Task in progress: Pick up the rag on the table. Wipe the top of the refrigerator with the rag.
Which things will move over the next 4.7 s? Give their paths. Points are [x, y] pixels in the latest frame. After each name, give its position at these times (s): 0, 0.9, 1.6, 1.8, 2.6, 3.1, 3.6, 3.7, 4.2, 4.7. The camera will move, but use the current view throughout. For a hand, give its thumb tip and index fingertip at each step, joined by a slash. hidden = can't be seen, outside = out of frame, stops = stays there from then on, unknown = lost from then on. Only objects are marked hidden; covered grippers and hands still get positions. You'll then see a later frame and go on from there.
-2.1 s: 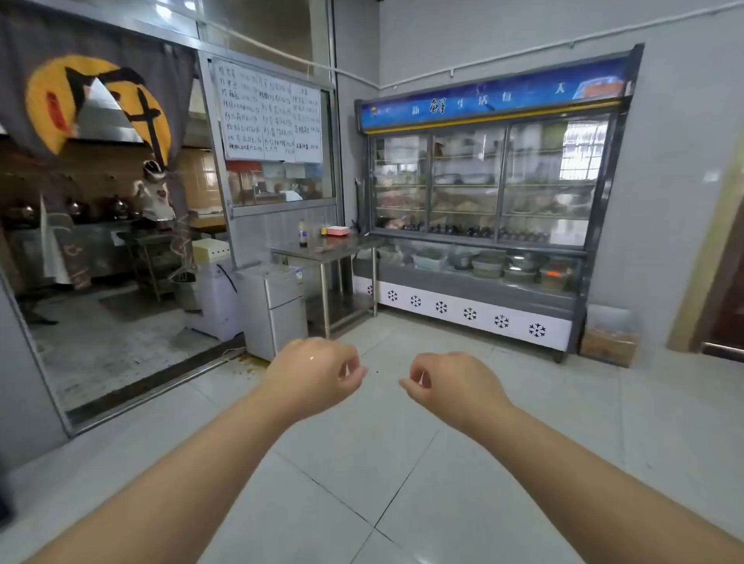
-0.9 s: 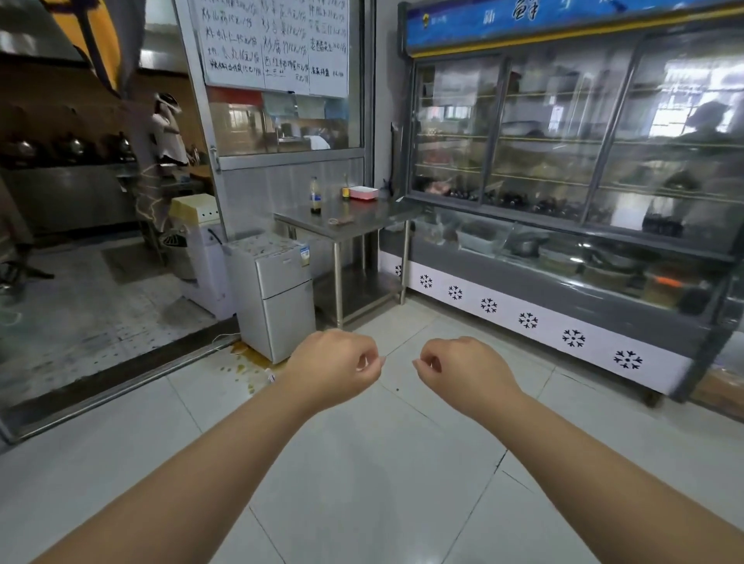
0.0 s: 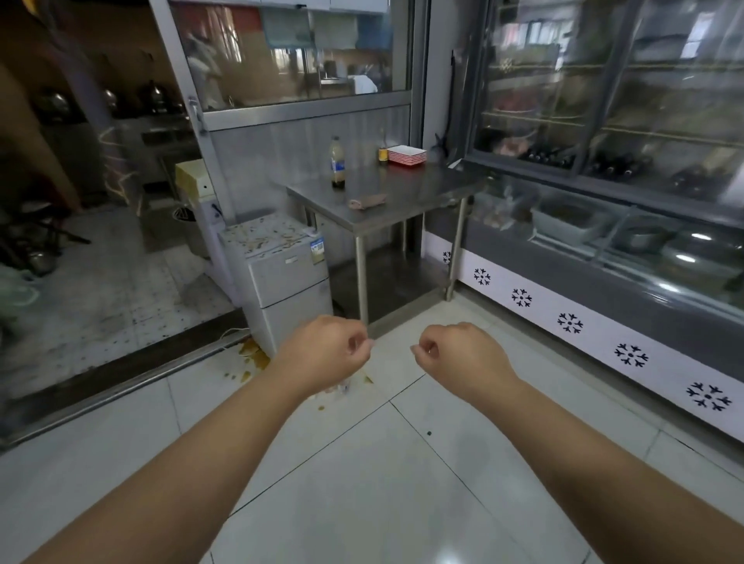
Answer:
brown folded rag: [366, 202] [366, 202] [366, 202] [366, 202] [368, 202] [370, 198] [365, 215] [368, 221] [335, 259] [211, 280]
left hand: [376, 334]/[366, 342] [386, 193]/[381, 200] [382, 184]/[381, 191] [371, 185]/[369, 194] [359, 199]/[362, 202] [359, 193]/[361, 195] [355, 210]/[357, 213] [356, 218]/[358, 220] [330, 255]/[334, 249] [205, 281]/[217, 277]
right hand: [413, 332]/[419, 338] [398, 197]/[404, 205] [392, 178]/[397, 183] [380, 182]/[387, 186] [360, 195]/[362, 201] [358, 195]/[363, 198] [348, 201]/[337, 208] [353, 208]/[337, 211] [338, 257]/[311, 255] [229, 283]/[209, 279]

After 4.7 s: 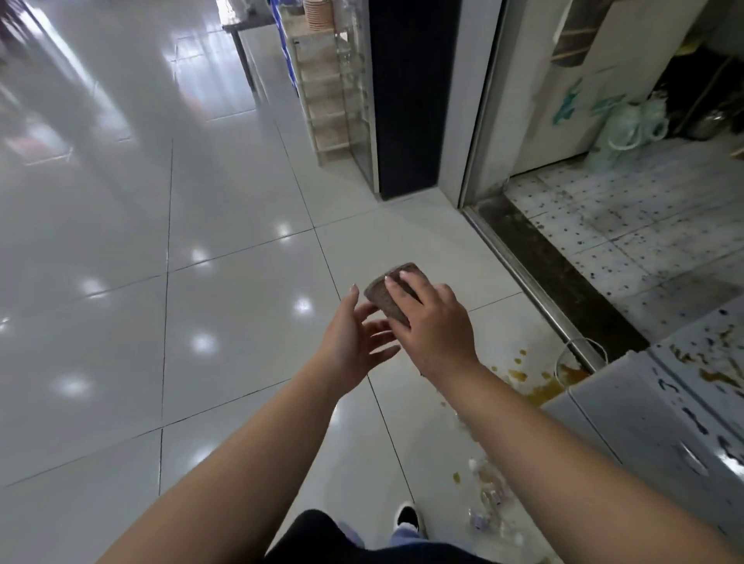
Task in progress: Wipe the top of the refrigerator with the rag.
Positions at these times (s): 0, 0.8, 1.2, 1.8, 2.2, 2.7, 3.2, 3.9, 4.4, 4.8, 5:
brown folded rag: [391, 293] [501, 196] [600, 249] [728, 296] outside outside outside outside outside outside outside
left hand: [361, 284]/[399, 300] [489, 162]/[490, 180] [600, 205]/[598, 224] [738, 233]/[729, 249] outside outside outside outside outside outside outside
right hand: [390, 322]/[390, 289] [490, 205]/[507, 189] [580, 256]/[608, 244] [713, 285]/outside outside outside outside outside outside outside outside

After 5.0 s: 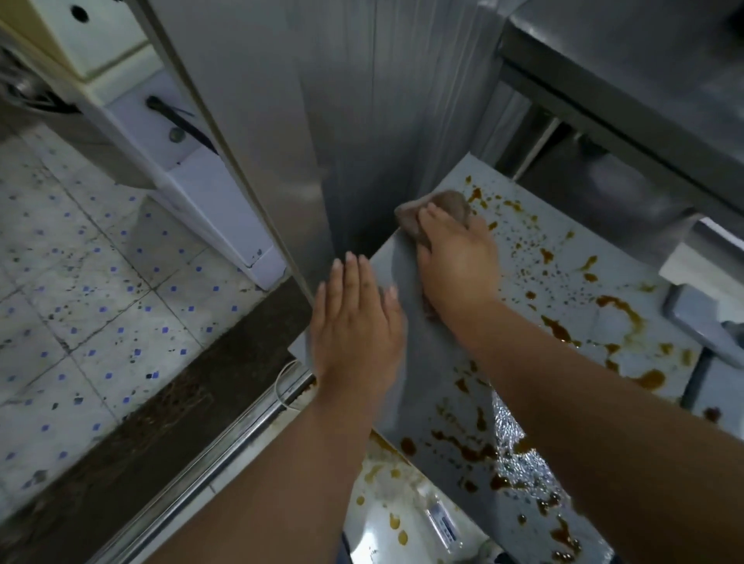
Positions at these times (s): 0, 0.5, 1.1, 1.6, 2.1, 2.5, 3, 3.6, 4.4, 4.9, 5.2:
brown folded rag: [428, 216] [417, 219] [421, 217] [444, 202] [449, 204] [455, 216] [464, 210] [503, 169] [462, 195] [391, 261] [386, 260]
left hand: [390, 287]/[358, 249] [394, 284]/[366, 270] [401, 285]/[373, 262] [398, 288]/[374, 262] [434, 254]/[423, 245] [431, 244]/[419, 237] [437, 235]/[421, 227] [440, 233]/[419, 225] [437, 246]/[417, 231] [353, 312]/[331, 274] [341, 309]/[314, 275]
right hand: [427, 228]/[425, 204] [418, 241]/[412, 225] [422, 240]/[412, 224] [439, 213]/[438, 194] [446, 227]/[438, 217] [458, 230]/[446, 216] [469, 225]/[455, 214] [503, 180]/[501, 178] [461, 207]/[454, 174] [394, 290]/[383, 266] [386, 286]/[376, 260]

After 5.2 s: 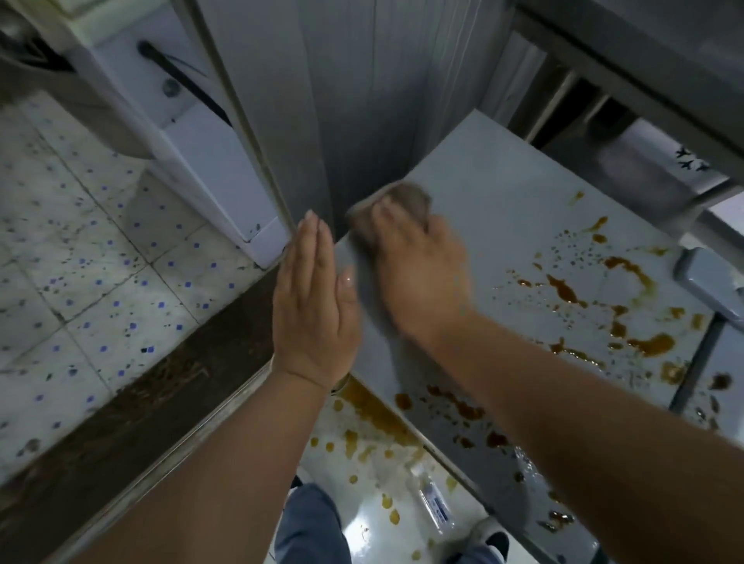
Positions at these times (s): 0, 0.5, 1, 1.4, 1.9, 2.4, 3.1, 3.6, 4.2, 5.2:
brown folded rag: [387, 212] [317, 281] [359, 287] [414, 395] [428, 388] [460, 364] [415, 357] [480, 414] [525, 412] [493, 450]
left hand: [338, 255]/[310, 224] [259, 294]/[262, 270] [299, 334]/[292, 302] [345, 367]/[332, 318] [360, 402]/[349, 360] [366, 399]/[356, 346] [369, 399]/[357, 345] [425, 474]/[413, 405] [451, 464]/[425, 400] [456, 489]/[441, 430]
right hand: [386, 238]/[377, 214] [315, 325]/[306, 293] [359, 285]/[342, 268] [412, 431]/[401, 389] [426, 425]/[413, 383] [453, 396]/[447, 357] [411, 397]/[401, 355] [479, 451]/[466, 407] [517, 447]/[502, 409] [488, 497]/[458, 448]

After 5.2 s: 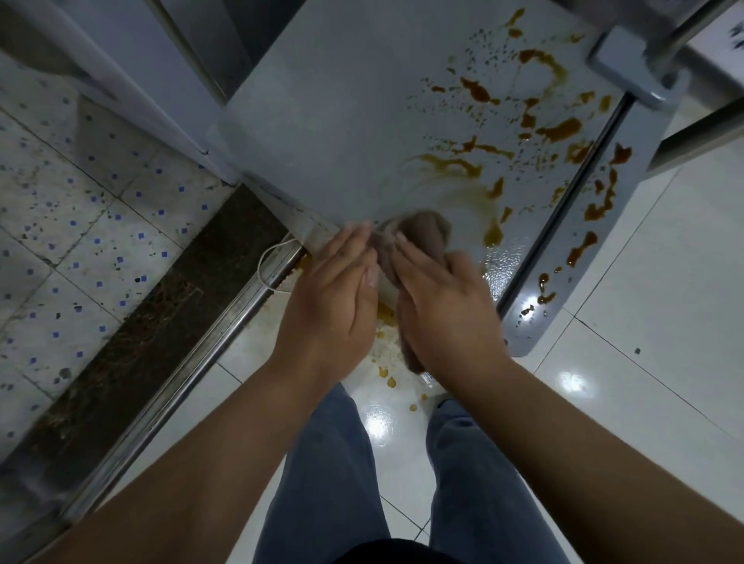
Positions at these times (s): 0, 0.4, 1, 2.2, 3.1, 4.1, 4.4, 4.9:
brown folded rag: [413, 242] [450, 247] [505, 248] [540, 205] [536, 200] [427, 167] [450, 218] [449, 192]
left hand: [369, 258]/[365, 230] [395, 269]/[388, 240] [399, 272]/[389, 239] [467, 283]/[420, 261] [476, 273]/[423, 249] [449, 286]/[408, 269] [458, 289]/[412, 272] [448, 284]/[406, 270]
right hand: [410, 277]/[386, 249] [454, 282]/[437, 252] [495, 282]/[480, 250] [552, 229]/[508, 217] [550, 221]/[496, 217] [436, 176]/[388, 177] [482, 229]/[444, 238] [470, 215]/[432, 210]

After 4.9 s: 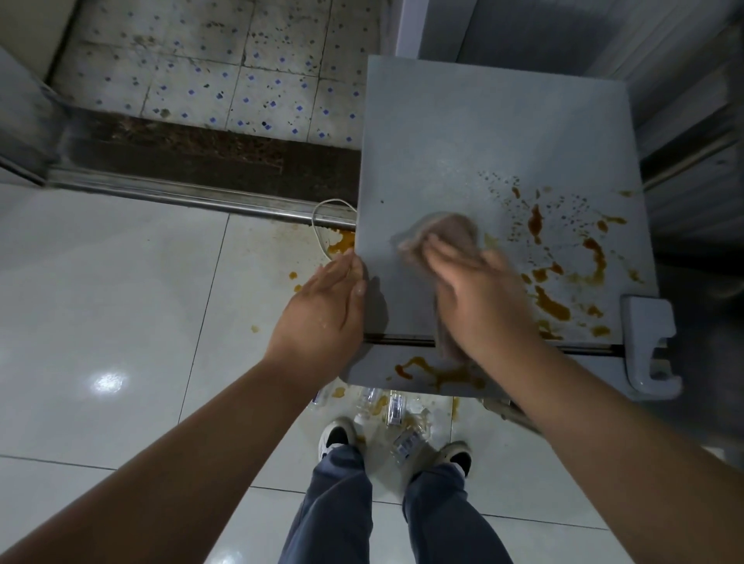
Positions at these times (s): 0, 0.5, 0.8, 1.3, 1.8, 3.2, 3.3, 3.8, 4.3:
brown folded rag: [442, 244] [445, 217] [375, 235] [400, 251] [443, 241] [557, 207] [529, 180] [508, 185] [496, 230]
left hand: [363, 274]/[360, 249] [358, 278]/[360, 250] [347, 276]/[359, 259] [330, 297]/[350, 279] [357, 282]/[373, 265] [444, 259]/[424, 249] [446, 261]/[424, 253] [444, 260]/[424, 251] [462, 245]/[445, 211]
right hand: [435, 273]/[420, 242] [425, 237]/[433, 213] [353, 263]/[360, 251] [381, 275]/[386, 255] [418, 266]/[421, 247] [544, 206]/[533, 202] [520, 176]/[510, 168] [496, 187]/[487, 171] [480, 245]/[469, 230]

